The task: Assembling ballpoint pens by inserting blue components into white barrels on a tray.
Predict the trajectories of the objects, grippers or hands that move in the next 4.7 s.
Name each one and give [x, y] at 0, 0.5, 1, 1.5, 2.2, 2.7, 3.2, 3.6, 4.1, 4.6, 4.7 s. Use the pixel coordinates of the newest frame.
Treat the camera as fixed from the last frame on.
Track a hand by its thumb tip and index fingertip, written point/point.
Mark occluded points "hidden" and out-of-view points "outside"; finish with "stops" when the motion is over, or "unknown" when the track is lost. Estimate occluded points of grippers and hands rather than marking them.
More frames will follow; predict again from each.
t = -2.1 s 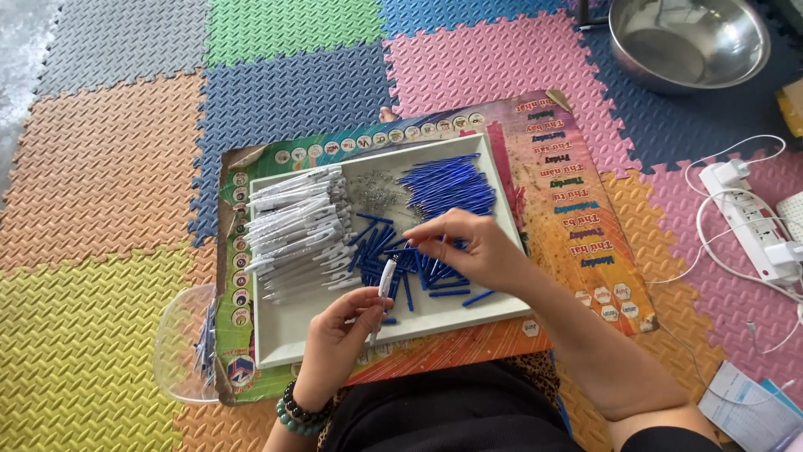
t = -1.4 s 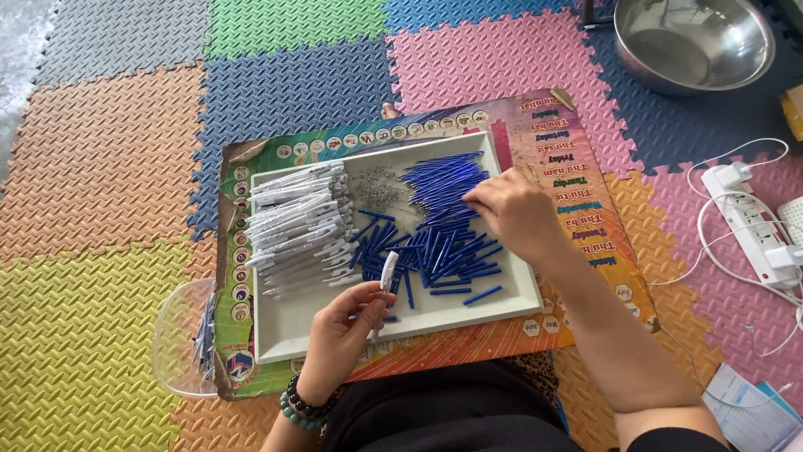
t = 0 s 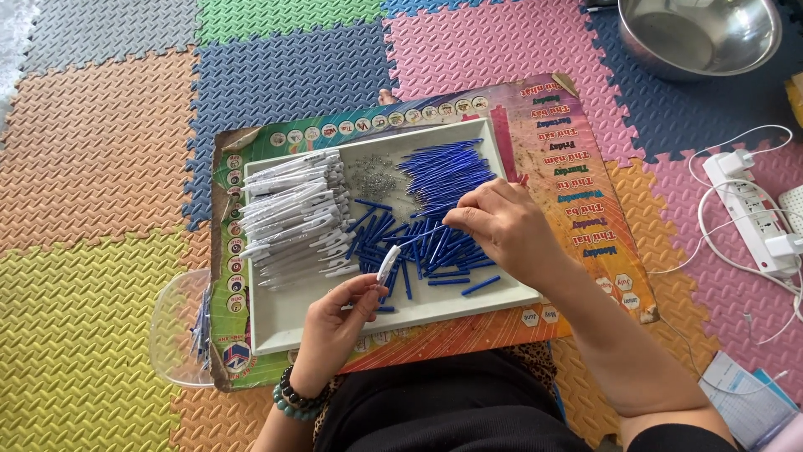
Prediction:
white pen barrel: [381, 276] [387, 279] [369, 273] [373, 274] [382, 274] [382, 275] [379, 273] [379, 273] [377, 272] [181, 316] [184, 318]
blue pen plunger tube: hidden hidden hidden [384, 228] [399, 221] [399, 232] [394, 237] [395, 241] hidden hidden hidden
left hand: [377, 301]/[379, 278] [377, 303]/[382, 281] [365, 294]/[371, 272] [368, 286]/[372, 267] [376, 293]/[380, 272] [376, 293]/[381, 272] [371, 293]/[376, 273] [371, 294]/[375, 275] [367, 293]/[372, 276] [180, 337]/[178, 324] [175, 338]/[176, 331]
right hand: [459, 223]/[448, 220] [419, 237]/[393, 229] [408, 234]/[391, 222] [393, 230]/[381, 217] [405, 217]/[396, 194] [408, 217]/[400, 213] [404, 227]/[397, 231] [401, 232]/[402, 246] [397, 235]/[390, 239] [409, 208]/[409, 205] [403, 211]/[400, 201]

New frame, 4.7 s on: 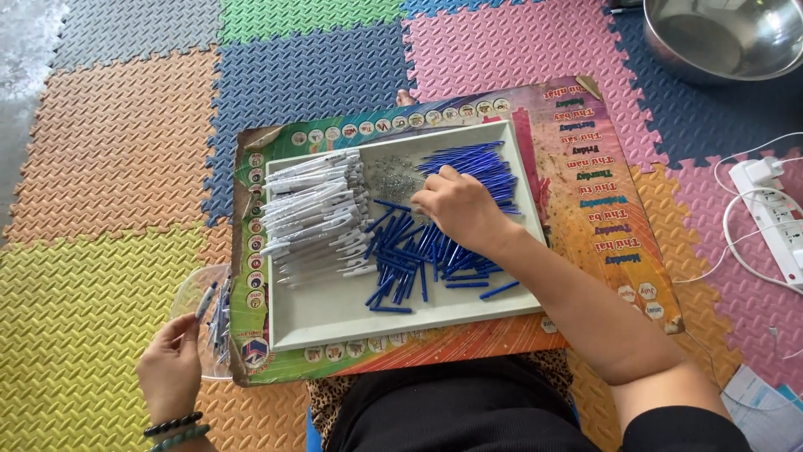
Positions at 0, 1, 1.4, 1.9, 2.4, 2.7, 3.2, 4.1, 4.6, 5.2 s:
white pen barrel: hidden [326, 236] [363, 242] [402, 262] [405, 260] [393, 259] [391, 261] [407, 268] stops
thin blue ink refill: hidden hidden hidden hidden hidden hidden [482, 203] [463, 221] [461, 219] [447, 220]
left hand: [195, 327]/[195, 320] [305, 242]/[311, 230] [348, 259]/[358, 241] [391, 287]/[400, 272] [395, 287]/[406, 271] [388, 283]/[398, 268] [388, 285]/[396, 267] [396, 292]/[404, 274] stops
right hand: [422, 208]/[419, 197] [428, 211]/[434, 207] [425, 202]/[428, 199] [426, 225]/[428, 209] [425, 236]/[419, 227] [491, 194]/[486, 187] [518, 201]/[516, 193] [502, 210]/[499, 203] [502, 198]/[495, 194] [473, 194]/[465, 191]

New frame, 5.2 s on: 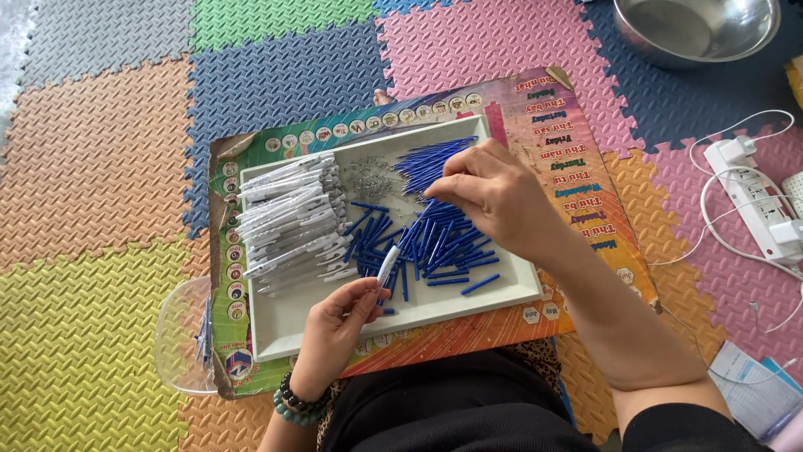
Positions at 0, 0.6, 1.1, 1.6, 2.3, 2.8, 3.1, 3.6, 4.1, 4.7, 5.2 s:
white pen barrel: [383, 275] [383, 275] [368, 275] [380, 276] [385, 277] [385, 276] [384, 275] [391, 262] [392, 259] [397, 260] [398, 262]
blue pen plunger tube: hidden hidden hidden [402, 246] [406, 233] [404, 238] [407, 233] [411, 222] stops
left hand: [374, 302]/[380, 282] [371, 303]/[377, 282] [364, 298]/[369, 275] [371, 303]/[376, 281] [376, 304]/[381, 281] [375, 306]/[380, 283] [373, 305]/[377, 280] [382, 289]/[387, 266] [381, 287]/[385, 264] [389, 293]/[392, 269] [390, 295]/[396, 271]
right hand: [440, 196]/[431, 193] [408, 235]/[393, 227] [429, 242]/[429, 235] [417, 240]/[410, 233] [413, 233]/[408, 217] [413, 232]/[406, 221] [418, 226]/[407, 219] [419, 216]/[412, 208] [416, 227]/[416, 212] [420, 220]/[412, 213] [422, 220]/[413, 215]

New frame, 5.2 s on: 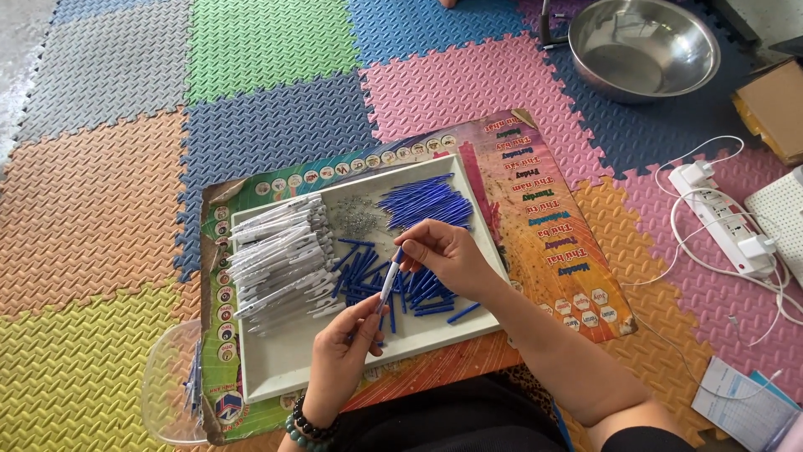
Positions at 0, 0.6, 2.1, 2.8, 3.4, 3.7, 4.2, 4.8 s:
white pen barrel: [385, 291] [385, 291] [386, 296] [319, 306] hidden hidden hidden hidden
left hand: [379, 324]/[383, 300] [375, 326]/[380, 307] [372, 337]/[379, 320] [301, 348]/[305, 327] [169, 380]/[145, 368] [252, 318]/[245, 300] [291, 300]/[294, 286] [354, 325]/[333, 319]
right hand: [406, 250]/[397, 246] [405, 247]/[397, 242] [400, 262]/[406, 273] [397, 260]/[394, 259] [394, 256]/[399, 249] [389, 261]/[384, 246] [408, 253]/[403, 246] [388, 271]/[388, 268]

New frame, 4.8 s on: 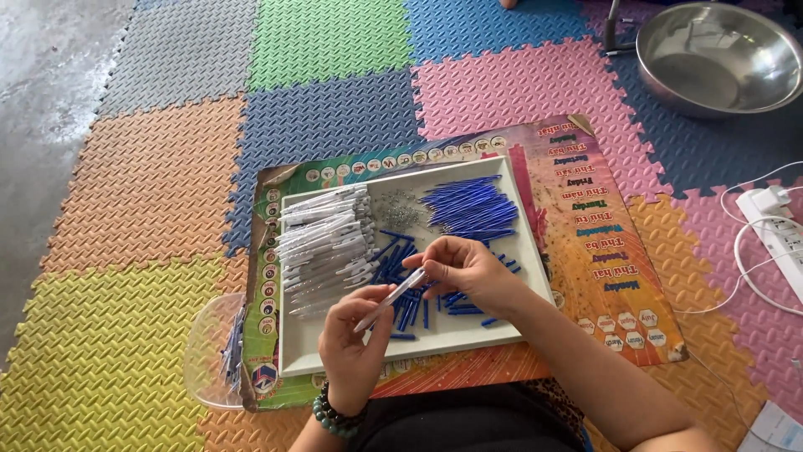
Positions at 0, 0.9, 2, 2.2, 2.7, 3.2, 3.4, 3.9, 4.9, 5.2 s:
white pen barrel: [389, 299] [428, 292] [398, 287] [403, 289] [412, 297] [408, 290] [392, 290] [385, 286] [401, 287] [404, 289]
thin blue ink refill: hidden hidden [467, 235] [451, 242] [452, 251] hidden hidden hidden hidden hidden
left hand: [389, 316]/[371, 308] [422, 340]/[427, 315] [403, 327]/[401, 301] [405, 328]/[403, 302] [406, 328]/[408, 306] [404, 330]/[404, 304] [393, 322]/[394, 297] [389, 308]/[391, 285] [400, 319]/[399, 293] [400, 321]/[399, 298]
right hand: [426, 268]/[425, 266] [442, 260]/[446, 250] [498, 232]/[494, 226] [488, 238]/[481, 231] [485, 228]/[473, 229] [436, 254]/[419, 238] [437, 288]/[432, 287] [429, 265]/[427, 261] [437, 245]/[428, 241] [437, 253]/[430, 250]

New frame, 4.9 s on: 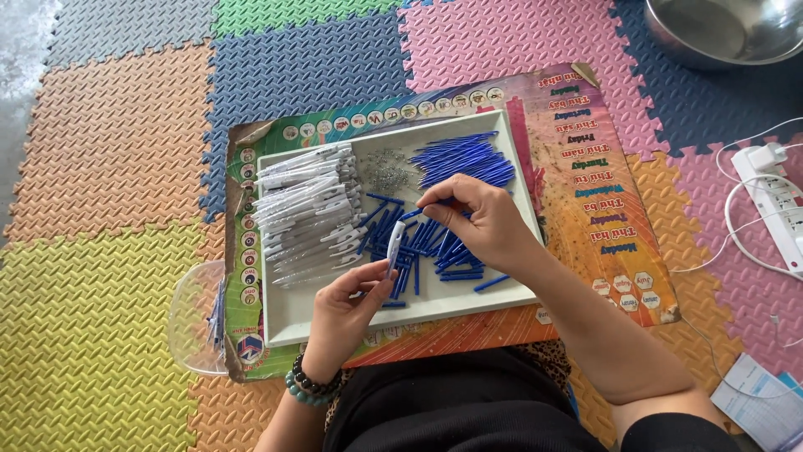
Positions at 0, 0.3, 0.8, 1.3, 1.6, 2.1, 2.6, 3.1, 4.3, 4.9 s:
white pen barrel: [391, 254] [394, 256] [400, 261] [403, 259] [402, 258] [401, 260] [191, 301] hidden hidden hidden
left hand: [391, 287]/[389, 260] [391, 289]/[390, 265] [396, 299]/[397, 274] [395, 303]/[396, 277] [393, 302]/[395, 276] [389, 302]/[392, 278] [198, 325]/[196, 318] [308, 283]/[309, 273] [387, 302]/[394, 285] [375, 298]/[381, 278]
right hand: [430, 209]/[420, 204] [430, 217]/[422, 214] [428, 209]/[426, 196] [430, 217]/[420, 208] [425, 224]/[418, 219] [421, 232]/[414, 225] [425, 212]/[426, 211] [426, 206]/[420, 193] [418, 250]/[408, 243] [497, 195]/[496, 191]

